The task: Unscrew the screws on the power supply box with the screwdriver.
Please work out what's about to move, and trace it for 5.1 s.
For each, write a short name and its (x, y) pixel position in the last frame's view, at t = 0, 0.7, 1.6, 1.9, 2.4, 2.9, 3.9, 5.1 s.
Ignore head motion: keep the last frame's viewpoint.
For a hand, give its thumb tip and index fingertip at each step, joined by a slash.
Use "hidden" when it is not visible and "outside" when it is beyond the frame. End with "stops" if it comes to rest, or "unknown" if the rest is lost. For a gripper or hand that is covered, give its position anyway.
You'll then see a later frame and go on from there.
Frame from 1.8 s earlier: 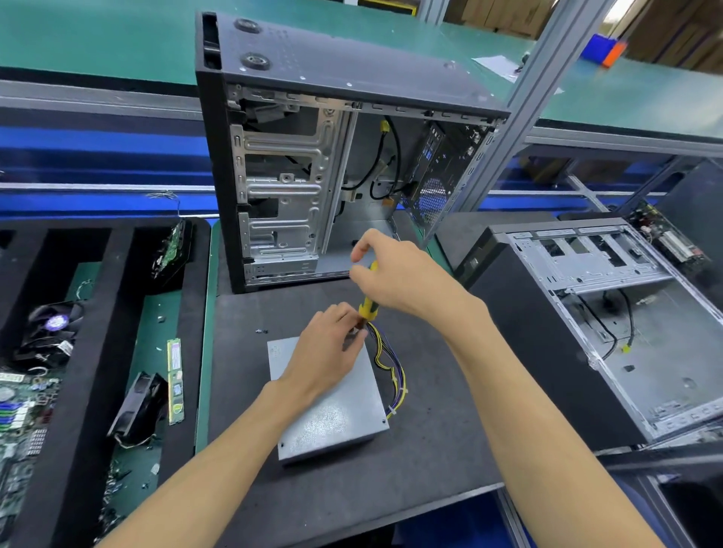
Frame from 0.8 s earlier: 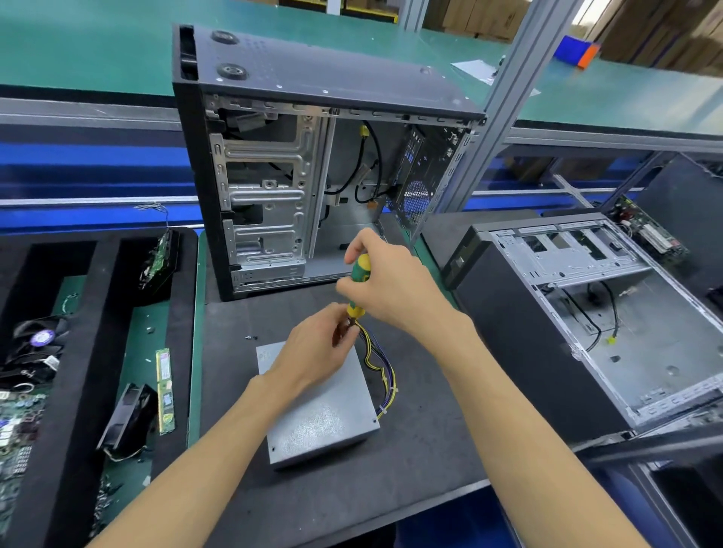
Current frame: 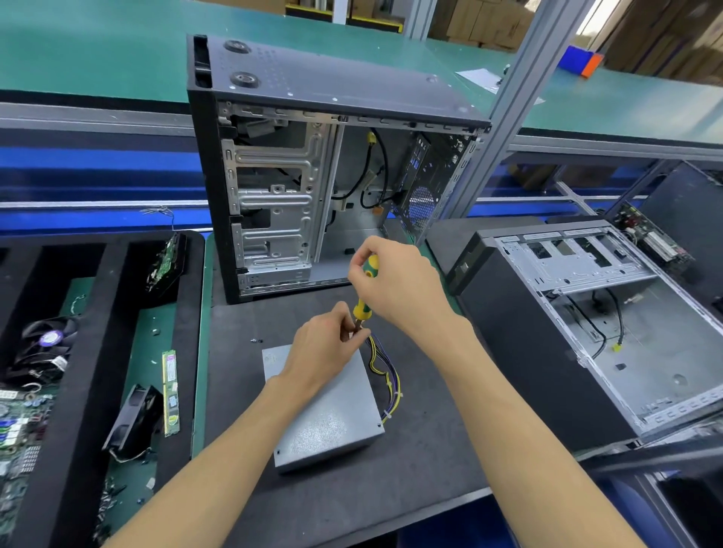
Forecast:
green and yellow screwdriver: (364, 302) (364, 302) (368, 296) (370, 301) (386, 279) (328, 279) (383, 290) (426, 391)
small screw: hidden hidden hidden (352, 338) (353, 331) (265, 326) (255, 339) (255, 339)
left hand: (364, 331)/(345, 331) (359, 335)/(360, 333) (359, 345)/(356, 329) (346, 339)/(352, 340) (351, 336)/(347, 334) (260, 328)/(261, 331) (309, 333)/(328, 331) (375, 432)/(373, 414)
right hand: (352, 266)/(357, 266) (349, 276)/(353, 258) (356, 274)/(365, 257) (359, 273)/(365, 260) (379, 247)/(392, 235) (351, 246)/(352, 246) (398, 252)/(402, 255) (408, 342)/(420, 342)

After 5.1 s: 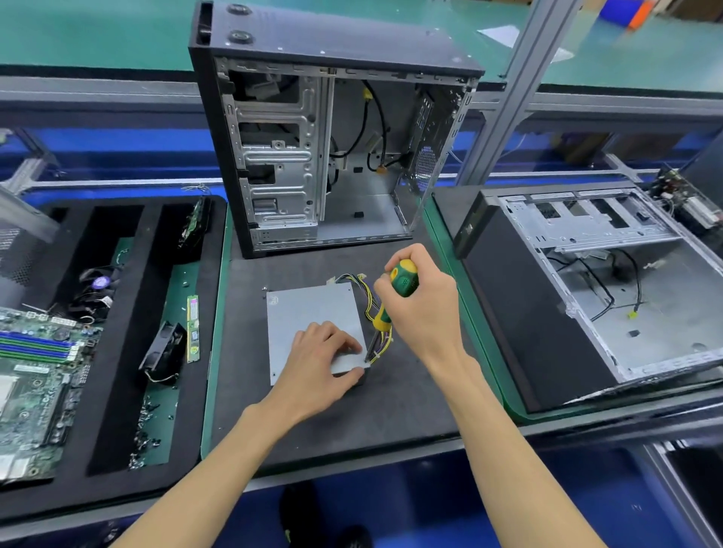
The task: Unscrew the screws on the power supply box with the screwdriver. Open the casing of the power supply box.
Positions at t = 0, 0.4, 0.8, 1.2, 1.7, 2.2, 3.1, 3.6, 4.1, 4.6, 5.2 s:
green and yellow screwdriver: (387, 313) (416, 325) (424, 331) (429, 317) (427, 333) (425, 348) stops
power supply box with cables: (315, 336) (315, 336) (315, 336) (315, 336) (325, 334) (313, 338) (315, 339) (299, 356) (317, 355) (310, 336) (309, 336)
grey metal power supply cover: (315, 330) (315, 330) (315, 330) (315, 330) (325, 329) (313, 332) (315, 335) (298, 349) (315, 342) (310, 324) (308, 323)
left hand: (360, 366)/(359, 351) (379, 348)/(380, 341) (407, 346)/(421, 353) (388, 317)/(401, 322) (304, 308)/(283, 288) (281, 314)/(287, 317) (280, 303)/(276, 302) (262, 329)/(245, 338) (312, 308)/(304, 312) (326, 303)/(317, 296) (316, 303)/(303, 283)
right hand: (384, 279)/(393, 277) (417, 270)/(422, 273) (411, 294)/(429, 287) (420, 317)/(426, 299) (406, 303)/(403, 311) (335, 309)/(351, 311) (384, 282)/(387, 302) (315, 317)/(310, 324) (327, 321)/(337, 328) (328, 299)/(329, 282) (332, 301)/(332, 289)

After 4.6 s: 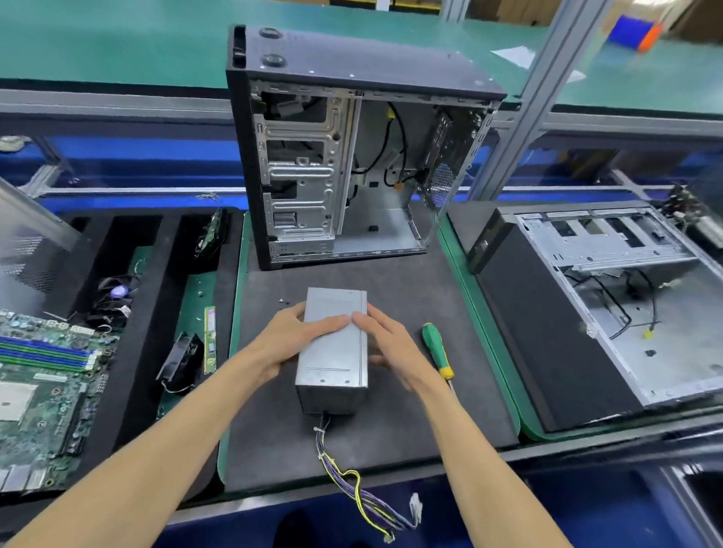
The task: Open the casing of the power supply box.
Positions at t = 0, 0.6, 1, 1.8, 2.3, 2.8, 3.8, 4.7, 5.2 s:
power supply box with cables: (333, 351) (331, 351) (333, 352) (331, 352) (324, 355) (351, 353) (301, 344) (329, 348) (330, 350)
grey metal power supply cover: (333, 339) (331, 338) (333, 338) (329, 339) (319, 327) (351, 353) (294, 331) (331, 337) (332, 341)
left hand: (350, 319)/(338, 311) (339, 318)/(324, 297) (350, 306)/(332, 304) (339, 302)/(328, 303) (277, 316)/(306, 327) (319, 333)/(331, 352) (311, 325)/(271, 318) (331, 316)/(336, 302) (330, 324)/(332, 298)
right hand: (350, 314)/(349, 297) (353, 316)/(351, 303) (354, 303)/(348, 308) (359, 303)/(350, 307) (288, 333)/(353, 281) (391, 345)/(408, 312) (324, 305)/(353, 312) (330, 319)/(342, 305) (335, 327)/(348, 305)

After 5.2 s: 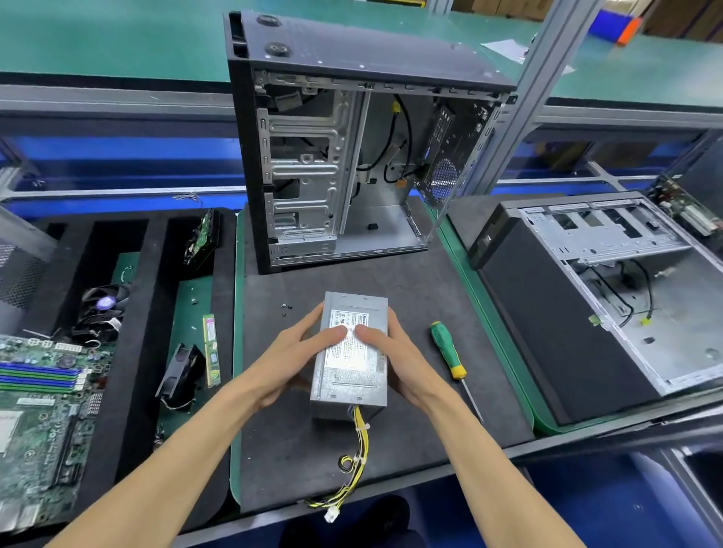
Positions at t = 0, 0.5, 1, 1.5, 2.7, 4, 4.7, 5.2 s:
left hand: (347, 330)/(343, 301) (345, 340)/(337, 302) (346, 316)/(340, 313) (347, 317)/(341, 316) (337, 316)/(342, 306) (330, 320)/(334, 302) (325, 323)/(331, 307) (321, 319)/(329, 309)
right hand: (351, 332)/(359, 307) (352, 343)/(363, 308) (352, 341)/(362, 315) (340, 311)/(348, 304) (355, 316)/(363, 288) (358, 315)/(362, 292) (360, 317)/(359, 304) (356, 313)/(355, 307)

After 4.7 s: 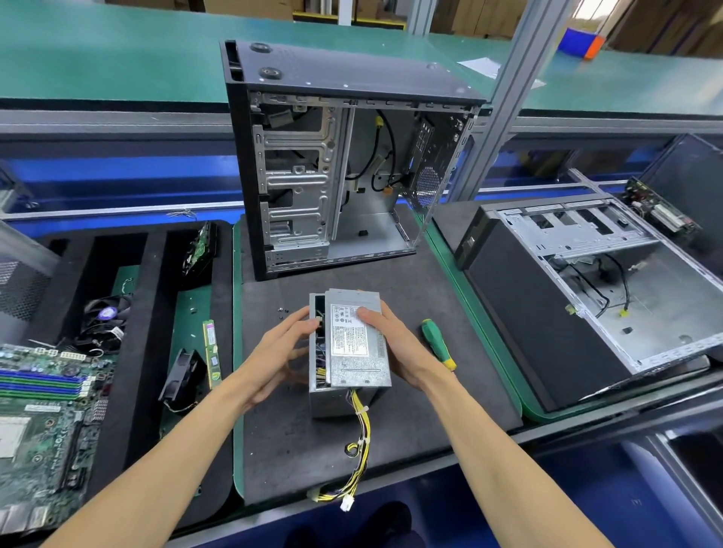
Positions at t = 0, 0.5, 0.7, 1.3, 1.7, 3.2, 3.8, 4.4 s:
power supply box with cables: (345, 356) (344, 356) (346, 355) (340, 364) (326, 371) (327, 380) stops
grey metal power supply cover: (357, 339) (350, 339) (351, 338) (336, 350) (327, 364) (326, 310) (363, 273) (385, 265)
left hand: (320, 320)/(326, 306) (317, 315)/(323, 308) (336, 319)/(321, 305) (312, 338)/(318, 323) (290, 331)/(289, 331) (292, 282)/(296, 282) (307, 243)/(315, 250) (353, 258)/(351, 262)
right hand: (353, 313)/(352, 302) (349, 310)/(348, 306) (350, 310)/(350, 306) (329, 312)/(353, 295) (348, 335)/(383, 325) (361, 283)/(374, 306) (430, 253)/(409, 265) (429, 258)/(422, 257)

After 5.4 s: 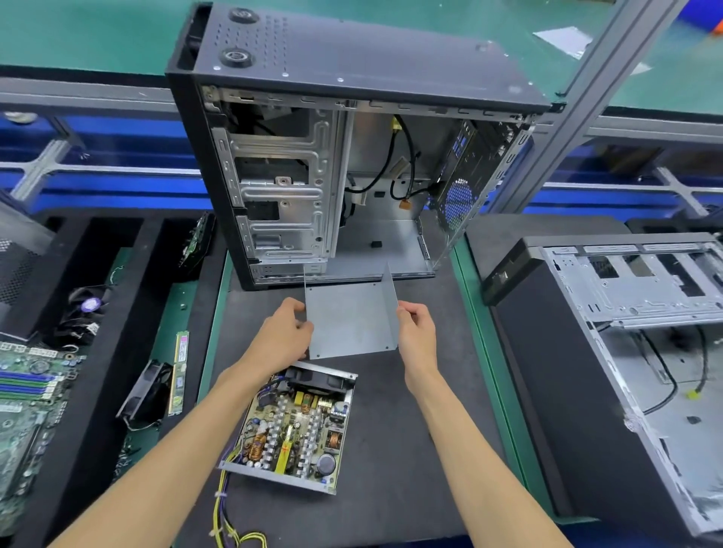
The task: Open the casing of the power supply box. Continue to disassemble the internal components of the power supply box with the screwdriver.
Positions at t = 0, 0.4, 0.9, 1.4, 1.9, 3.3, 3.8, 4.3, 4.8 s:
power supply box with cables: (294, 429) (294, 429) (297, 422) (301, 438) (300, 451) (301, 455) (300, 456) (306, 459) (302, 442)
left hand: (308, 320)/(306, 308) (265, 325)/(267, 320) (264, 448)/(221, 468) (244, 419)/(238, 423) (261, 375)/(262, 379) (329, 388)/(321, 394) (322, 370)/(320, 375) (318, 398)/(316, 390) (363, 435)/(337, 426)
right hand: (401, 312)/(396, 305) (366, 316)/(361, 317) (320, 364)/(315, 368) (331, 395)/(354, 415) (342, 421)/(357, 439) (353, 380)/(338, 386) (351, 380)/(339, 387) (383, 390)/(344, 385) (401, 413)/(369, 401)

